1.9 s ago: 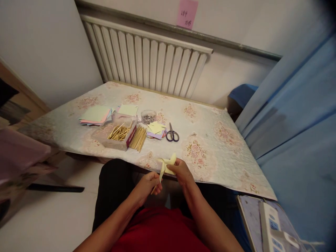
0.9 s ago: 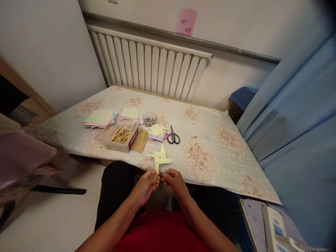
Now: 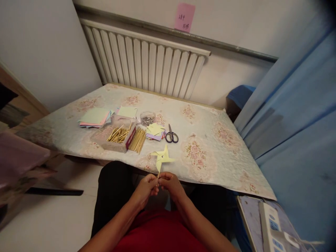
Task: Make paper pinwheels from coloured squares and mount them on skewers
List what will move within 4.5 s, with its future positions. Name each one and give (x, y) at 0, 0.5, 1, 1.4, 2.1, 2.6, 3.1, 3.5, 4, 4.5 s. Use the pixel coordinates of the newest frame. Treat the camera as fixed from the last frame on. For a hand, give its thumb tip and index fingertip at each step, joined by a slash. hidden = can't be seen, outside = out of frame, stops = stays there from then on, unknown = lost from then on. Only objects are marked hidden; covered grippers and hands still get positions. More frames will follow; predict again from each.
yellow paper pinwheel on a skewer: (162, 157) (173, 158) (181, 158) (173, 157) (166, 159) (165, 159) (167, 157) (187, 148) (204, 149) (201, 149)
left hand: (160, 178)/(157, 183) (169, 180)/(165, 183) (170, 177)/(168, 178) (166, 159)/(168, 162) (167, 157)/(164, 160) (166, 157)/(163, 159) (166, 156)/(167, 159) (156, 157)/(157, 158) (169, 145)/(172, 143) (174, 140)/(175, 141)
right hand: (159, 181)/(157, 179) (166, 178)/(167, 179) (171, 178)/(171, 180) (169, 180)/(170, 180) (163, 183)/(165, 184) (162, 183)/(163, 184) (164, 179)/(165, 181) (186, 166)/(186, 168) (199, 159)/(198, 160) (198, 159)/(197, 160)

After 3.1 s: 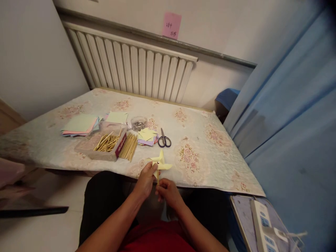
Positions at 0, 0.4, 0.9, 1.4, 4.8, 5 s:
yellow paper pinwheel on a skewer: (159, 164) (179, 152) (197, 153) (194, 152) stops
black scissors: (164, 139) (164, 139) (164, 139) (164, 139) (117, 117) (117, 117)
left hand: (157, 164)/(159, 166) (148, 163)/(149, 165) (162, 150)/(165, 148) (167, 145)/(168, 146) (116, 109)/(120, 109) (131, 108)/(135, 108)
right hand: (157, 188)/(158, 189) (179, 171)/(180, 173) (192, 163)/(191, 164) (192, 163)/(190, 164) stops

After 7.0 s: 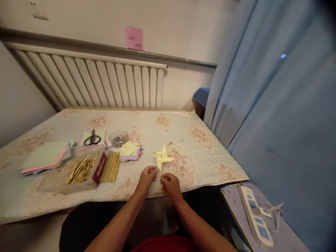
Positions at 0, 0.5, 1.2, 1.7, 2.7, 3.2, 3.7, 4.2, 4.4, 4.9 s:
yellow paper pinwheel on a skewer: (162, 157) (156, 160) (158, 163) (156, 163) (170, 152) (182, 143) (182, 138) stops
left hand: (158, 169)/(156, 169) (155, 169)/(153, 173) (156, 172)/(153, 176) (156, 173)/(152, 176) (144, 172)/(145, 174) stops
right hand: (161, 178)/(162, 178) (157, 184)/(157, 183) (156, 185)/(156, 185) (154, 186)/(154, 185) (171, 171)/(170, 168) (184, 156)/(182, 158) (186, 149)/(184, 149) (186, 147)/(185, 147) stops

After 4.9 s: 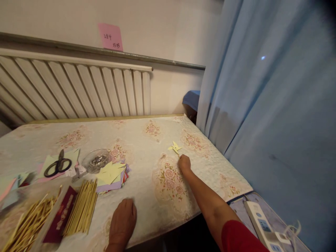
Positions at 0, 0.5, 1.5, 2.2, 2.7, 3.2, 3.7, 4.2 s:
yellow paper square with slits: (111, 173) (111, 173) (111, 173) (111, 173) (111, 173) (111, 173) (110, 176) (117, 163)
left hand: (133, 205)/(133, 209) (131, 208)/(133, 210) (109, 228)/(113, 228) (115, 216)/(119, 217) (119, 203)/(122, 205) (117, 202)/(120, 205) stops
right hand: (182, 159)/(180, 159) (184, 167)/(182, 167) (166, 198)/(164, 196) (164, 198)/(163, 197) (163, 197)/(162, 195) (118, 183)/(114, 180) (114, 183)/(109, 180) (119, 163)/(119, 162)

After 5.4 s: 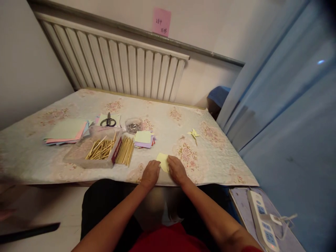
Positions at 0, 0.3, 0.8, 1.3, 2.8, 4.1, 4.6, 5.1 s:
left hand: (158, 167)/(161, 165) (161, 166)/(163, 162) (159, 165)/(161, 164) (154, 173)/(162, 168) (154, 174)/(161, 170) (153, 174)/(160, 170) (158, 171)/(164, 165) (162, 177)/(163, 169)
right hand: (170, 165)/(166, 160) (170, 170)/(165, 165) (170, 170)/(164, 165) (171, 170)/(165, 166) (167, 175)/(160, 167) (171, 178)/(164, 172) (181, 170)/(176, 165) (180, 170)/(176, 166)

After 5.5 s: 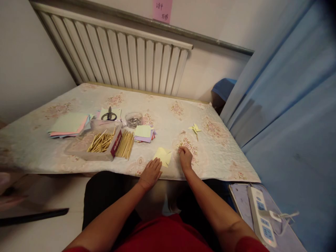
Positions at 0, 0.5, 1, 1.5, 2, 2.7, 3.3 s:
yellow paper square with slits: (163, 157) (161, 157) (162, 157) (162, 157) (156, 159) (161, 158) (161, 156)
right hand: (181, 151)/(178, 148) (162, 146)/(163, 140) (164, 142)/(164, 141) (174, 137)/(170, 135) (154, 146)/(157, 139) (159, 135)/(159, 133) (162, 170)/(161, 160)

